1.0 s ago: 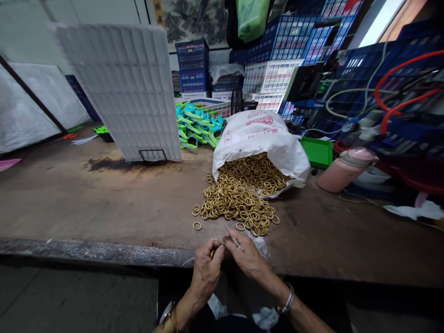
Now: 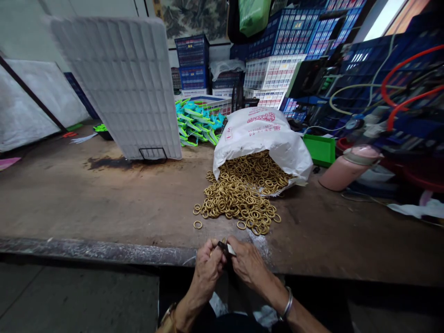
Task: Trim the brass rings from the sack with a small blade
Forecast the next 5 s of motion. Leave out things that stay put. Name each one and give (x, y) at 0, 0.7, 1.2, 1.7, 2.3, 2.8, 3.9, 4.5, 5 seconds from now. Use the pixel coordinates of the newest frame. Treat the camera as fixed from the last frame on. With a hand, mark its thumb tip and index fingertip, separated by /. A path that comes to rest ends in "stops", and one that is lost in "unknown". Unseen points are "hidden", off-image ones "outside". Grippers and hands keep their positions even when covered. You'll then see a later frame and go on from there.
small trimming blade: (227, 249) (237, 227) (241, 233) (235, 233) (235, 232) (229, 246) (200, 225) (212, 239) (230, 238)
bunch of brass rings: hidden (213, 264) (212, 259) hidden hidden hidden (193, 268) (195, 265) (206, 258)
brass ring: (241, 225) (235, 235) (230, 242) (224, 247) (224, 245) (222, 243) hidden hidden hidden
brass ring: (198, 225) (198, 225) (198, 225) (198, 225) (198, 225) (198, 225) hidden (204, 244) (219, 248)
left hand: (223, 243)/(222, 252) (217, 244)/(218, 247) (219, 242)/(218, 239) (221, 242)/(222, 246) (225, 242)/(226, 252) (222, 240)/(222, 249) (196, 247)/(200, 253) (197, 241)/(200, 245) (221, 249)/(222, 259)
right hand: (236, 257)/(227, 251) (248, 232)/(243, 228) (233, 240)/(237, 247) (226, 240)/(232, 251) (225, 237)/(228, 244) (237, 255)/(228, 254) (206, 230)/(203, 224) (215, 243)/(210, 242) (221, 241)/(222, 249)

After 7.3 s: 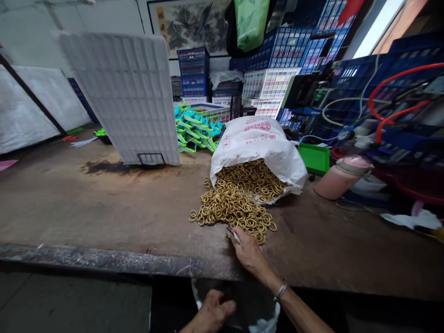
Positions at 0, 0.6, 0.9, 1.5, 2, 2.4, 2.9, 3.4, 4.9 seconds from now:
small trimming blade: (234, 234) (251, 241) (253, 246) (250, 253) (241, 253) (240, 263) (234, 267) (276, 228) (236, 250)
brass ring: (230, 236) (234, 248) (237, 252) (233, 261) (230, 264) (231, 262) (228, 263) (235, 274) hidden
brass ring: (273, 227) (273, 227) (273, 227) (273, 227) (273, 227) (273, 227) (273, 227) hidden (225, 255)
right hand: (235, 238)/(232, 240) (240, 243)/(242, 250) (242, 248)/(244, 255) (237, 256)/(237, 265) (231, 255)/(233, 264) (238, 265)/(236, 271) (239, 275)/(231, 269) (277, 230)/(275, 229) (227, 251)/(228, 262)

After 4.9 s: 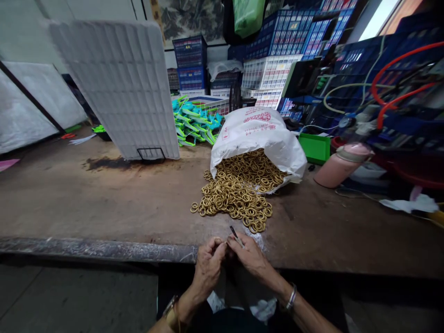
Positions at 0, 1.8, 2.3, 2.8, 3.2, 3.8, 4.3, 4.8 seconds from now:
small trimming blade: (237, 237) (192, 206) (209, 214) (232, 226) (242, 230) (238, 241) (228, 248) (197, 215)
brass ring: hidden hidden hidden hidden (232, 240) (229, 243) (222, 246) hidden
right hand: (228, 238)/(229, 248) (199, 205)/(197, 207) unknown

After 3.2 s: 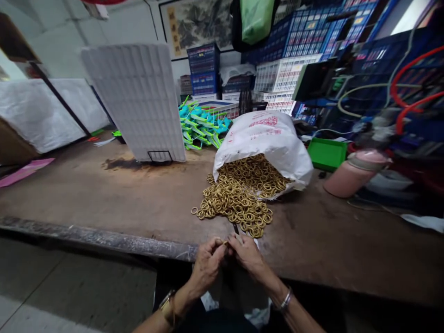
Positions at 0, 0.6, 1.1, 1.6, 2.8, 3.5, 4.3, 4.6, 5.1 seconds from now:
small trimming blade: (237, 233) (233, 244) (224, 250) (197, 216) (216, 224) (236, 234) (225, 249) (222, 249) (251, 221)
brass ring: (226, 242) (223, 245) (215, 246) hidden hidden hidden hidden hidden hidden
brass ring: (194, 210) (194, 210) (194, 210) (194, 210) (206, 233) (223, 240) (217, 243) (213, 246) hidden
bunch of brass rings: hidden hidden hidden (190, 266) (194, 251) hidden hidden hidden (206, 265)
left hand: (227, 245)/(229, 253) (218, 242)/(219, 253) (214, 245)/(215, 258) (195, 244)/(199, 252) (205, 245)/(205, 237) (223, 241)/(222, 253) (215, 241)/(215, 249) (215, 242)/(213, 252) (212, 245)/(217, 256)
right hand: (227, 235)/(229, 247) (230, 247)/(227, 251) (231, 259)/(222, 256) (207, 221)/(201, 215) (209, 232)/(206, 232) (223, 237)/(224, 245) (231, 259)/(221, 254) (232, 260)/(221, 252) (253, 224)/(249, 222)

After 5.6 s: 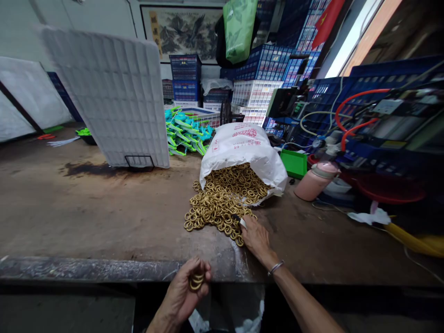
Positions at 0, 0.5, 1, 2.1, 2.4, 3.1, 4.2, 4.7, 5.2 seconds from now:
small trimming blade: (241, 222) (240, 226) (225, 241) (222, 235) (221, 238) (213, 249) (209, 237) (210, 240) (215, 246)
bunch of brass rings: (196, 279) hidden hidden hidden hidden hidden (187, 266) (186, 261) hidden
brass ring: hidden (239, 239) (217, 235) (212, 245) (211, 249) (206, 249) hidden hidden hidden
brass ring: hidden hidden hidden (206, 229) (206, 229) (206, 229) (203, 240) (199, 250) (203, 254)
left hand: (200, 258)/(202, 264) (213, 244)/(213, 248) (216, 237)/(217, 242) (211, 241)/(212, 249) (210, 245)/(210, 255) (209, 251)/(207, 261) (193, 246)/(193, 250) (200, 249)/(200, 258) (199, 250)/(201, 259)
right hand: (245, 224)/(243, 224) (240, 228)/(234, 224) (225, 241)/(217, 238) (215, 236)/(216, 247) (212, 238)/(215, 249) (223, 253)/(215, 251) (214, 242)/(207, 237) (204, 243)/(206, 251) (211, 249)/(209, 256)

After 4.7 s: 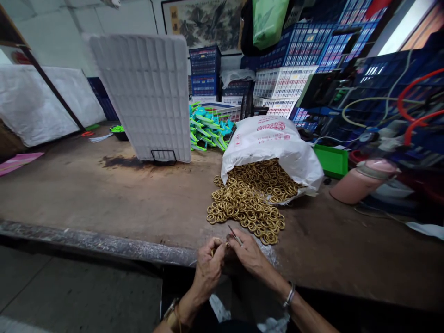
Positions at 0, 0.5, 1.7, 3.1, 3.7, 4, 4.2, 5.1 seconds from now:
small trimming blade: (235, 235) (240, 241) (239, 243) (246, 238) (248, 237) (261, 217) (250, 213) (251, 250)
bunch of brass rings: (212, 252) hidden (215, 265) (221, 247) (231, 268) hidden hidden hidden
brass ring: hidden hidden hidden (237, 242) (247, 266) hidden hidden hidden
left hand: (226, 242)/(225, 250) (226, 243)/(227, 252) (219, 244)/(221, 248) (233, 240)/(232, 250) (246, 264)/(246, 276) (257, 299)/(253, 307) unknown
right hand: (229, 236)/(231, 245) (236, 244)/(234, 250) (246, 246)/(242, 245) (243, 241)/(241, 247) (257, 244)/(251, 241) (264, 221)/(261, 221) (255, 216)/(254, 214) (248, 250)/(249, 259)

